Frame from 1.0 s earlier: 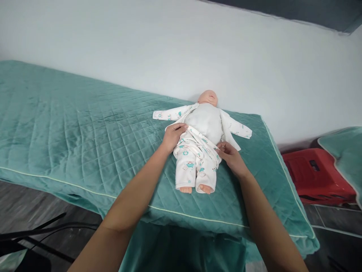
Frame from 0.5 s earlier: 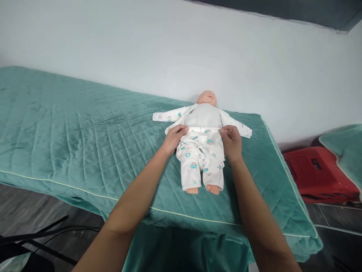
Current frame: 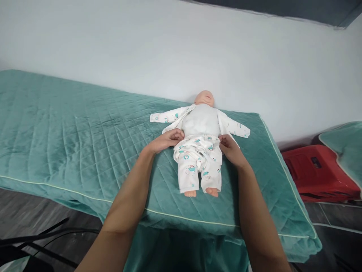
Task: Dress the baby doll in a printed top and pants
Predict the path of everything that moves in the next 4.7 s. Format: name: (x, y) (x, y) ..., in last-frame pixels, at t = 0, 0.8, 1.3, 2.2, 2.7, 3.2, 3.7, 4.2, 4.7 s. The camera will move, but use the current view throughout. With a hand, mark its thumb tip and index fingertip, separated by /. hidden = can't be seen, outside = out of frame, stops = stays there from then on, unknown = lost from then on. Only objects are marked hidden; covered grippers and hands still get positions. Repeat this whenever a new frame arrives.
baby doll: (202, 119) (202, 119) (202, 119) (202, 119) (201, 118) (202, 111) stops
printed baby pants: (199, 159) (199, 155) (198, 157) (199, 156) (197, 157) (197, 158) (196, 160) (195, 151) (197, 153)
left hand: (184, 143)/(184, 139) (183, 129)/(181, 129) (183, 140)/(187, 133) (186, 138)/(190, 135) (190, 135)/(193, 129) (181, 127)/(183, 124) (195, 138)/(191, 133) (194, 117)/(189, 118) (188, 118)/(184, 121)
right hand: (216, 143)/(218, 142) (221, 135)/(223, 134) (213, 139)/(217, 136) (213, 137)/(214, 132) (215, 135)/(215, 132) (219, 132)/(221, 130) (207, 141)/(212, 137) (211, 122)/(215, 126) (217, 121)/(220, 124)

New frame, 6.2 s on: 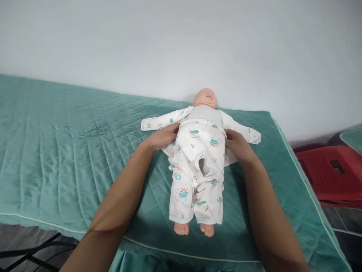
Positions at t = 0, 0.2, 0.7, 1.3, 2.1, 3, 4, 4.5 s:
left hand: (183, 139)/(189, 134) (184, 139)/(189, 130) (189, 140)/(195, 127) (193, 139)/(196, 133) (190, 134)/(193, 125) (192, 137)/(194, 129) (191, 134)/(193, 128) (183, 129)/(182, 125)
right hand: (219, 140)/(219, 139) (217, 139)/(218, 137) (217, 143)/(220, 137) (215, 141)/(212, 135) (218, 137)/(216, 136) (218, 135)/(221, 135) (218, 132)/(221, 131) (223, 132)/(226, 129)

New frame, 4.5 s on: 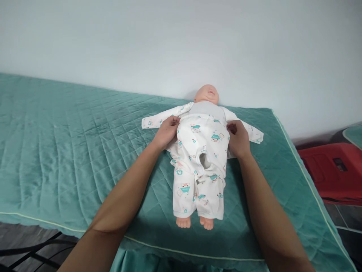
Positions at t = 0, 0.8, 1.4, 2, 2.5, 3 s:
left hand: (184, 127)/(183, 123) (192, 123)/(192, 120) (195, 118)/(191, 120) (194, 110)/(193, 111) (192, 107)/(189, 109) (192, 107)/(196, 107)
right hand: (225, 130)/(227, 126) (217, 126)/(219, 125) (213, 131)/(218, 130) (215, 113)/(218, 117) (213, 111)/(216, 118) (214, 109)/(211, 108)

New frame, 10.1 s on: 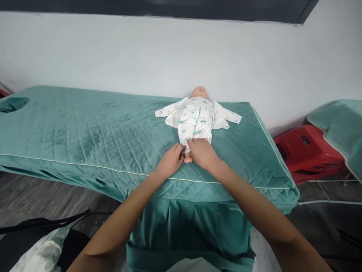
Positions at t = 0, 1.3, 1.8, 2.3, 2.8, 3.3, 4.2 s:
left hand: (181, 155)/(186, 152) (204, 150)/(200, 149) (197, 158)/(201, 157) (190, 162)/(188, 159) (183, 157)/(183, 159) (177, 162)/(177, 159) (172, 139)/(176, 134)
right hand: (191, 149)/(189, 147) (208, 148)/(207, 147) (212, 160)/(211, 161) (197, 159)/(198, 158) (191, 156)/(190, 158) (195, 158)/(192, 156) (213, 134)/(209, 131)

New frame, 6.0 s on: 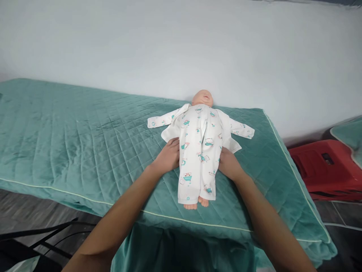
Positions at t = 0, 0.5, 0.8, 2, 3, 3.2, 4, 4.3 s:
printed baby pants: (200, 153) (206, 141) (199, 147) stops
printed baby top: (228, 128) (228, 128) (228, 128) (229, 129) (211, 117) (208, 118) (195, 120) (196, 120)
left hand: (185, 157)/(188, 154) (191, 143)/(194, 142) (182, 150)/(186, 151) (163, 124)/(162, 128) (160, 119)/(160, 126) (176, 114)/(175, 121) (201, 143)/(198, 144) (201, 141)/(200, 141)
right hand: (211, 157)/(205, 154) (215, 147)/(209, 144) (216, 155)/(209, 157) (235, 141)/(238, 144) (209, 138)/(203, 135) (208, 138)/(205, 136) (198, 110)/(194, 96) (206, 109)/(198, 98)

